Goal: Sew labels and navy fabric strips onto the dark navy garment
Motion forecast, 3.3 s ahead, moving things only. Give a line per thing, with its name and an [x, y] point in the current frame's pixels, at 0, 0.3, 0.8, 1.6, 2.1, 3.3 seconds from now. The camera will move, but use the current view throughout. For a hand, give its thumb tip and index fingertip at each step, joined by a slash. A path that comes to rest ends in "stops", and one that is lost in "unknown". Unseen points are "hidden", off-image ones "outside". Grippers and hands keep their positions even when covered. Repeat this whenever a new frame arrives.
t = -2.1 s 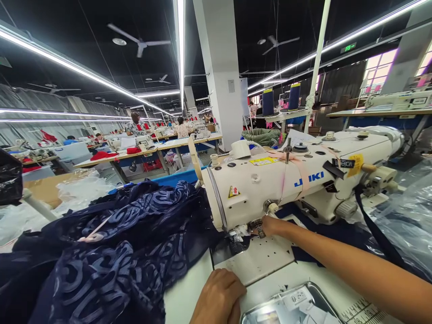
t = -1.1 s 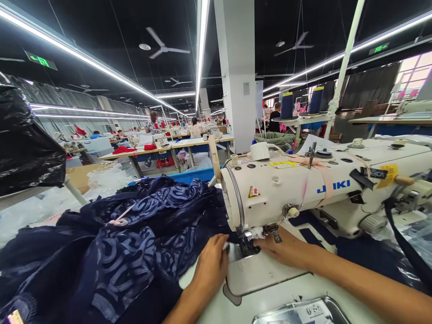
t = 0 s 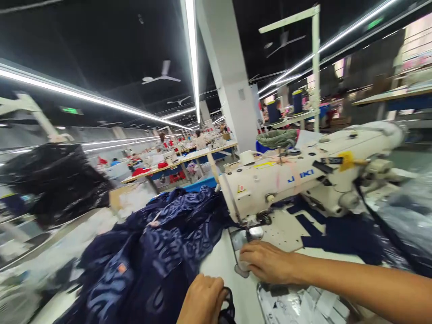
dark navy patterned garment: [152, 252] [187, 223] [192, 221] [174, 237] [160, 245] [149, 267]
white printed label: hidden hidden hidden hidden [286, 274] [274, 251]
left hand: [225, 287]/[222, 302] [248, 246]/[247, 258] [257, 255]/[259, 261] [261, 246]/[258, 254] [251, 244]/[250, 253] [251, 246]/[249, 256]
right hand: [253, 268]/[245, 272] [270, 242]/[261, 239] [307, 263]/[307, 267] [311, 315]/[304, 307] [300, 281]/[301, 288] [279, 253]/[284, 256]

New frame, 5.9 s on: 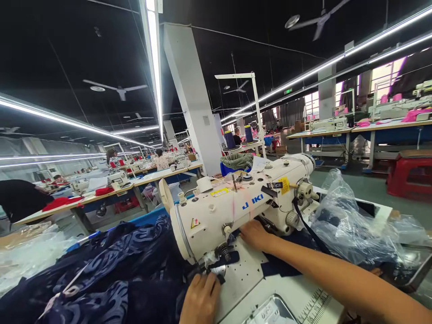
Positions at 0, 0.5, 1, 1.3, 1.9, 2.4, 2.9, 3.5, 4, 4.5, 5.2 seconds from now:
dark navy patterned garment: [108, 279] [84, 316] outside outside outside outside outside outside outside outside outside
navy fabric strip: hidden [250, 245] [224, 290] [213, 288] [220, 299] [218, 299] [219, 301] [214, 295] [216, 285] [215, 285] [216, 280]
left hand: [211, 288]/[217, 285] [211, 305]/[211, 315] [205, 310]/[206, 323] [206, 311]/outside [205, 313]/[210, 316] [209, 310]/[216, 303] [210, 310]/[215, 313] outside [213, 307]/[222, 309] [217, 302]/[223, 305] [216, 293]/[221, 297]

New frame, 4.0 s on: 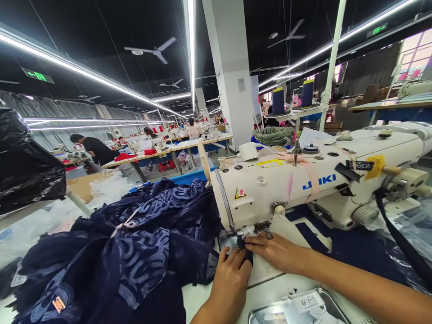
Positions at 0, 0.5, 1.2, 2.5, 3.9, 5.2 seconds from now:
dark navy patterned garment: [132, 252] [130, 255] [132, 254] [134, 248] [134, 244] [134, 241]
navy fabric strip: [246, 249] [245, 249] [245, 245] [241, 247] [240, 243] [248, 245]
left hand: [242, 267]/[251, 271] [246, 264]/[252, 269] [245, 256]/[251, 261] [234, 255]/[242, 256] [228, 254]/[242, 252] [227, 245]/[231, 240]
right hand: [263, 251]/[246, 249] [263, 248]/[244, 247] [257, 244]/[242, 243] [254, 255]/[244, 254] [253, 257]/[244, 252] [267, 252]/[260, 256]

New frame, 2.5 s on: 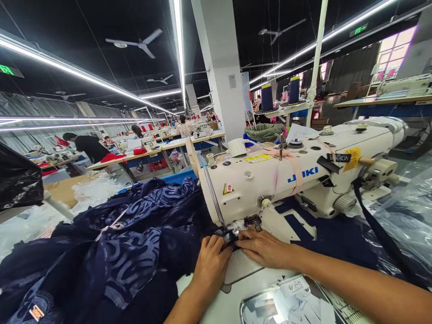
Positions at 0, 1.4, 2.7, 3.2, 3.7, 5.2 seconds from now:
dark navy patterned garment: [121, 252] [122, 248] [122, 245] [121, 248] [124, 252] [87, 308]
left hand: [226, 250]/[234, 251] [220, 250]/[234, 247] [219, 241]/[224, 236] [220, 239]/[223, 235] [222, 233]/[224, 232] outside/[58, 287]
right hand: [245, 249]/[236, 249] [244, 251]/[235, 247] [257, 245]/[251, 250] [254, 249]/[248, 251] [251, 249]/[246, 252] [249, 255]/[244, 251]

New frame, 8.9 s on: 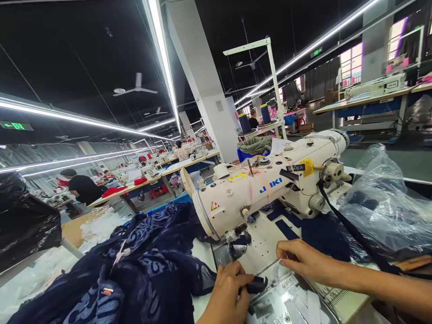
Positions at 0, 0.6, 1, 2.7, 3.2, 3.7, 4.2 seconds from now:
dark navy patterned garment: [138, 270] [130, 281] [120, 287] [144, 256] [131, 276] [131, 280] [131, 280]
white printed label: [278, 270] [279, 259] [245, 292] [239, 247] hidden hidden hidden
left hand: [241, 288]/[257, 285] [252, 284]/[241, 298] [245, 278]/[240, 288] [236, 256]/[239, 265] [233, 273]/[234, 280] stops
right hand: [282, 262]/[285, 266] [283, 250]/[287, 254] [253, 279]/[254, 277] unknown

